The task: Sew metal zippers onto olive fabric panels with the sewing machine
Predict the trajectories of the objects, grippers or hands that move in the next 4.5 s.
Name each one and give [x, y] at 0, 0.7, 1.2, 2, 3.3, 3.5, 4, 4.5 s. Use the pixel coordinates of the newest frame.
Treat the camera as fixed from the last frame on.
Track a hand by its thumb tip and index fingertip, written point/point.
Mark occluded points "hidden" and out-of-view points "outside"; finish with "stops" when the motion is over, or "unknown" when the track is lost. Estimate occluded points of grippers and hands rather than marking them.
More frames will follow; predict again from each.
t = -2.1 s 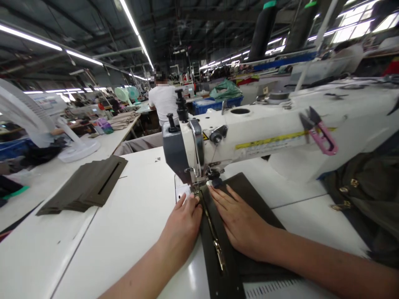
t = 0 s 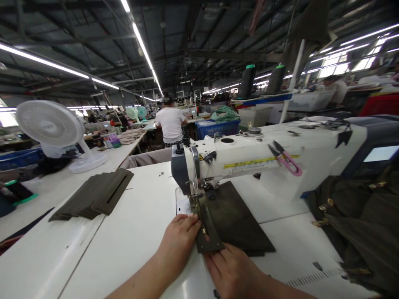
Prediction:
olive fabric panel with metal zipper: [228, 218] [222, 205] [219, 202] [216, 203] [215, 205] [216, 206] [221, 204] [219, 200]
left hand: [199, 228]/[203, 223] [193, 214]/[198, 213] [190, 228]/[200, 213] [201, 232]/[207, 233] [201, 233]/[204, 235] [197, 238]/[194, 228] [199, 232]/[201, 230] [196, 219]/[200, 218]
right hand: [214, 264]/[203, 257] [205, 232]/[199, 233] [202, 222]/[198, 218] [199, 204]/[200, 211] [207, 196]/[208, 201] [211, 222]/[206, 219] [215, 225]/[206, 227] [211, 212]/[205, 220]

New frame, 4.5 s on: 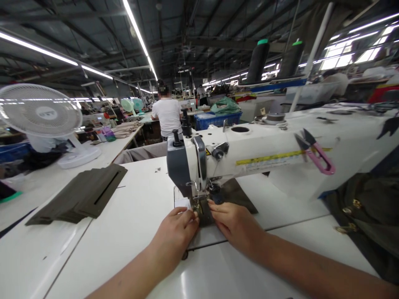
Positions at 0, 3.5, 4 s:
olive fabric panel with metal zipper: [224, 202] [244, 242] [237, 239]
left hand: [197, 226]/[202, 224] [198, 229]/[203, 225] [193, 216]/[198, 214]

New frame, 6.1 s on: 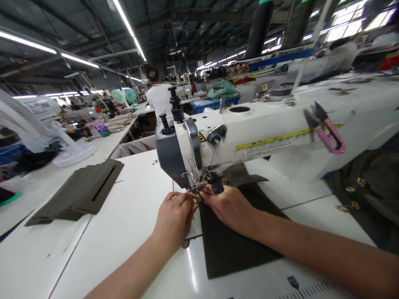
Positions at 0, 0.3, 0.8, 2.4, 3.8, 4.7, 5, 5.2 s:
olive fabric panel with metal zipper: [237, 224] [236, 222] [238, 220] [246, 237] [244, 251] [240, 238] stops
left hand: [197, 203]/[197, 206] [196, 201]/[197, 204] [191, 207]/[196, 207] [196, 250]/[201, 262] [195, 226]/[206, 217] [195, 227]/[206, 222] [202, 245]/[210, 237] [201, 245]/[210, 238]
right hand: [205, 199]/[201, 200] [206, 197]/[202, 199] [232, 195]/[228, 184] [221, 189]/[221, 178] [210, 219]/[200, 202] [215, 229]/[205, 209] outside/[211, 262] [235, 288]/[210, 264]

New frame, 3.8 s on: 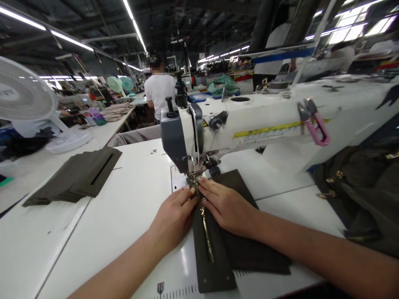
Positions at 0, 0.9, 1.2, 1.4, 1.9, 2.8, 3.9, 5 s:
olive fabric panel with metal zipper: [234, 228] [231, 217] [230, 214] [231, 215] [228, 206] [220, 194] [221, 188] [219, 182]
left hand: [191, 208]/[201, 201] [191, 209]/[201, 205] [197, 223]/[205, 217] [196, 223]/[204, 217] [196, 213]/[202, 209] [187, 217]/[197, 198] [190, 204]/[200, 194] [192, 200]/[196, 202]
right hand: [205, 202]/[197, 188] [209, 209]/[201, 193] [215, 268]/[204, 237] [224, 255]/[203, 238] [219, 241]/[202, 229] [201, 188]/[205, 191] [211, 218]/[196, 198] [209, 204]/[199, 200]

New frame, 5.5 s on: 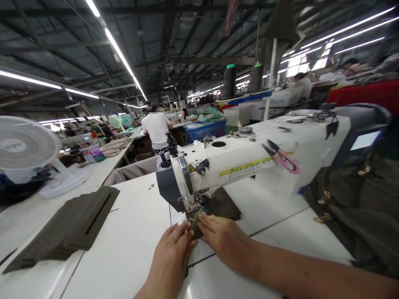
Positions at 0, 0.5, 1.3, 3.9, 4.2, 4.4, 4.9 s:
olive fabric panel with metal zipper: [213, 211] [211, 208] [209, 210] [241, 236] [239, 238] [236, 244] [235, 244]
left hand: [189, 238]/[195, 236] [190, 231]/[194, 235] [189, 230]/[193, 232] outside/[265, 249] [195, 245]/[195, 235] [190, 235]/[194, 231] [193, 234]/[197, 237]
right hand: [202, 235]/[197, 226] [202, 226]/[197, 227] [201, 223]/[198, 226] unknown

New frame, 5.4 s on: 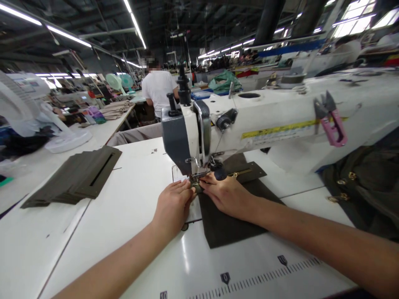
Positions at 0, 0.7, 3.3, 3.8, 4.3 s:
slotted olive fabric strip: hidden hidden [86, 182] [126, 193] [170, 204]
left hand: [196, 193]/[197, 197] [194, 191]/[195, 196] [121, 209]/[112, 196] unknown

